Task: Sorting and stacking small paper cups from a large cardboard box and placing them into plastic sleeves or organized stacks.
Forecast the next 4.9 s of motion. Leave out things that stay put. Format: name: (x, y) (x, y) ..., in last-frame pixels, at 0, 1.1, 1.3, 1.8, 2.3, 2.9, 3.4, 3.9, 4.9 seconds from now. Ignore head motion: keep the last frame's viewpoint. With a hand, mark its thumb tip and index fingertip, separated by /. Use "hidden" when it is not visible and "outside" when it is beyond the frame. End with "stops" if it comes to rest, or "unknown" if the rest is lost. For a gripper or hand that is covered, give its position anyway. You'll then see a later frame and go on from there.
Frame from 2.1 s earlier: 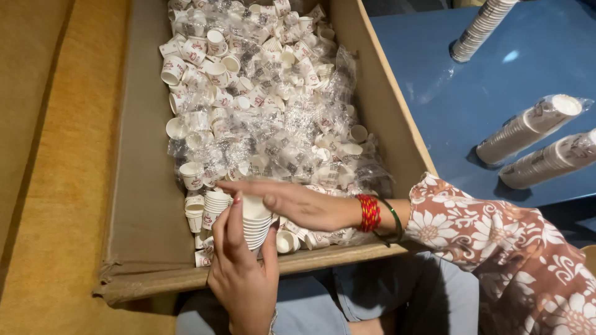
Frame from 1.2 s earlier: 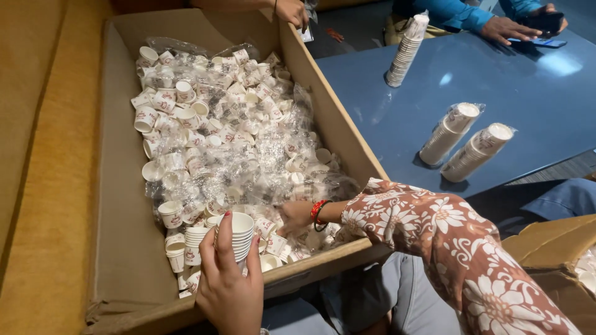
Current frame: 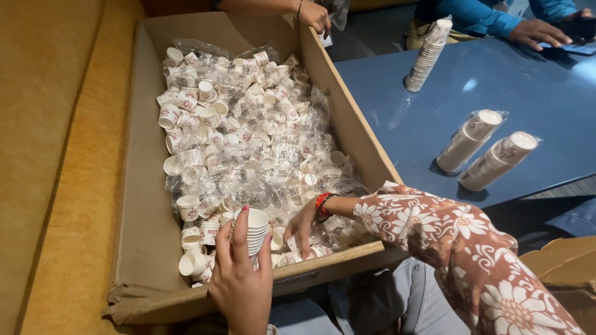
tall stack of paper cups: (251, 236) (261, 234) (258, 241) (255, 228) (254, 229) (252, 229) (268, 234) (257, 232) (260, 229)
bunch of crumpled paper cups: hidden (264, 201) (260, 218) (277, 160) (275, 154) (274, 143) hidden hidden hidden
left hand: (268, 236)/(242, 210) (269, 240)/(243, 214) (268, 240)/(243, 214) (268, 238)/(231, 209) (267, 229)/(231, 212) (267, 229)/(228, 211) (270, 245)/(250, 221) (275, 237)/(229, 218) (273, 236)/(233, 213)
right hand: (308, 256)/(289, 248) (268, 230)/(265, 209) (278, 235)/(270, 228) (290, 168)/(264, 141) (272, 169)/(259, 139) (268, 161)/(255, 129) (258, 237)/(230, 208) (269, 244)/(252, 230) (255, 211)/(245, 206)

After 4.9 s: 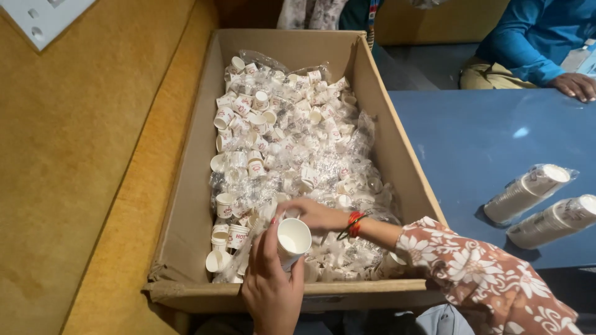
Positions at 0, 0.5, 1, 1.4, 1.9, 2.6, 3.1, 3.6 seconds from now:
tall stack of paper cups: (292, 244) (290, 238) (294, 230) (282, 236) (281, 235) (286, 233) (293, 234) (327, 291)
few nested paper cups: hidden (334, 172) (295, 187) hidden hidden hidden hidden hidden
short stack of paper cups: hidden hidden hidden hidden hidden (308, 167) (318, 222) hidden
left hand: (301, 254)/(271, 223) (301, 248)/(272, 217) (296, 257)/(273, 217) (299, 243)/(253, 224) (300, 244)/(253, 228) (287, 246)/(268, 220) (270, 264)/(276, 219) (307, 277)/(269, 265)
right hand: (286, 225)/(277, 218) (321, 143)/(312, 150) (303, 191)/(306, 180) (300, 175)/(300, 145) (288, 268)/(277, 261) (310, 170)/(298, 165) (330, 217)/(300, 201) outside/(327, 266)

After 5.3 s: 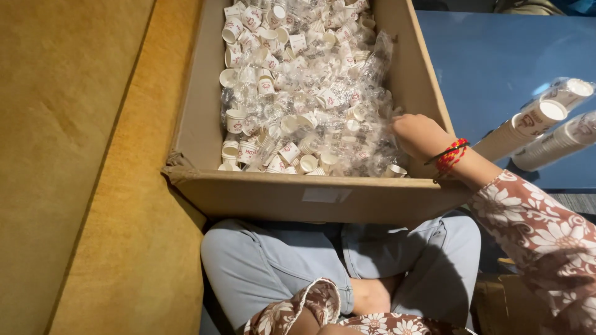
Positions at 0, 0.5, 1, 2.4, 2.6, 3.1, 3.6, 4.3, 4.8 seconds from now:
tall stack of paper cups: (515, 133) (515, 133) (515, 133) (515, 133) (515, 133) (487, 130) (517, 186) (418, 245) (509, 202)
clear plastic sleeve: (384, 130) (426, 102) (530, 191) (516, 49) (520, 73) (480, 126) (479, 192) (394, 245) (484, 207)
right hand: (403, 135)/(402, 136) (461, 131)/(459, 117) outside (524, 121)/(520, 124) (511, 136)/(505, 138) (485, 158)/(489, 161) (511, 158)/(506, 157) (431, 240)/(440, 234) (501, 226)/(520, 216)

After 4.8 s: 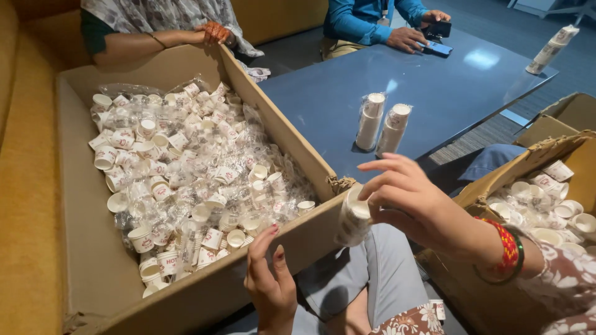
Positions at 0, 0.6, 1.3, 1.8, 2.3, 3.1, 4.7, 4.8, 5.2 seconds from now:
tall stack of paper cups: (354, 216) (339, 278) (335, 292) (348, 288) (353, 260) (365, 141) (347, 123) stops
clear plastic sleeve: (354, 218) (339, 278) (335, 288) (349, 288) (353, 260) (365, 141) (347, 123) stops
left hand: (277, 247)/(269, 234) (298, 275)/(344, 248) (305, 276)/(302, 233) (296, 253)/(306, 250) (293, 260)/(295, 257) (244, 267)/(239, 251) unknown
right hand: (372, 224)/(374, 212) (352, 242)/(356, 225) (336, 253)/(334, 259) (333, 234)/(329, 249) (318, 280)/(317, 223) (358, 174)/(378, 152) (201, 294)/(181, 305) (212, 287)/(192, 300) (254, 233)/(249, 243)

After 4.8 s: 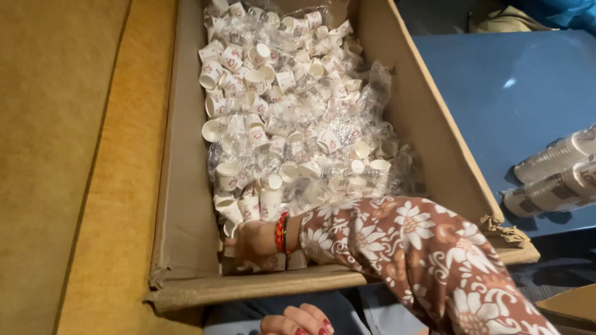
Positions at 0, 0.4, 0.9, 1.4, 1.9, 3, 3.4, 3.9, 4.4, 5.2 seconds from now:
tall stack of paper cups: hidden (306, 215) (308, 210) (309, 213) (288, 217) (294, 219) (275, 229) (289, 228) (297, 218) (286, 212)
short stack of paper cups: hidden hidden hidden hidden hidden hidden hidden (301, 181) (319, 166) hidden
left hand: (308, 332)/(294, 330) outside (325, 206)/(278, 172) (321, 220)/(297, 183) (306, 218)/(265, 177) (317, 229)/(274, 183) (300, 241)/(244, 196) (314, 243)/(262, 194) (316, 225)/(276, 178) (326, 240)/(245, 187)
right hand: (267, 265)/(244, 267) (333, 237)/(323, 245) (329, 229)/(293, 197) (328, 225)/(298, 190) (336, 162)/(339, 102) (320, 205)/(316, 202) (291, 199)/(291, 191) (298, 196)/(287, 178) (339, 171)/(332, 117) (307, 198)/(305, 190)

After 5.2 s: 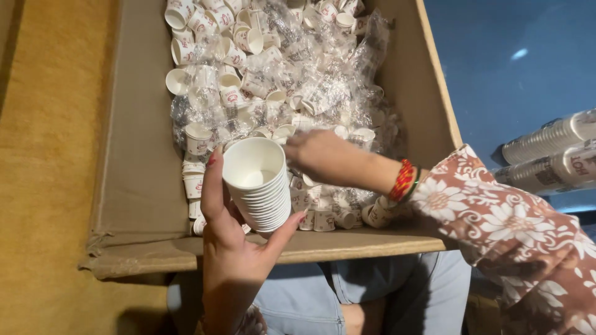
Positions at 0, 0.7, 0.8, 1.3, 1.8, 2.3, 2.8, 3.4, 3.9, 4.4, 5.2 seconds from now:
tall stack of paper cups: (258, 184) (289, 193) (291, 194) (235, 175) (258, 179) (222, 173) (236, 178) (250, 182) (265, 180) (259, 185) (549, 262)
few nested paper cups: hidden hidden hidden (291, 127) (282, 145) hidden hidden hidden hidden hidden hidden
few nested paper cups: hidden hidden hidden hidden hidden hidden hidden (278, 198) (300, 117) hidden hidden
left hand: (301, 217)/(210, 153) (301, 219)/(252, 155) (299, 218)/(256, 156) (238, 209)/(203, 147) (246, 216)/(239, 147) (259, 199)/(183, 171) (270, 209)/(199, 163) (268, 215)/(218, 155) (258, 209)/(239, 150) (240, 224)/(251, 164) (404, 213)/(445, 193)
right hand: (292, 166)/(291, 157) (319, 217)/(300, 191) (319, 217)/(301, 191) (297, 150)/(295, 62) (310, 164)/(288, 97) (290, 185)/(270, 175) (329, 226)/(311, 213) (296, 217)/(270, 183) (331, 105)/(304, 78) (282, 190)/(275, 123) (509, 280)/(523, 252)

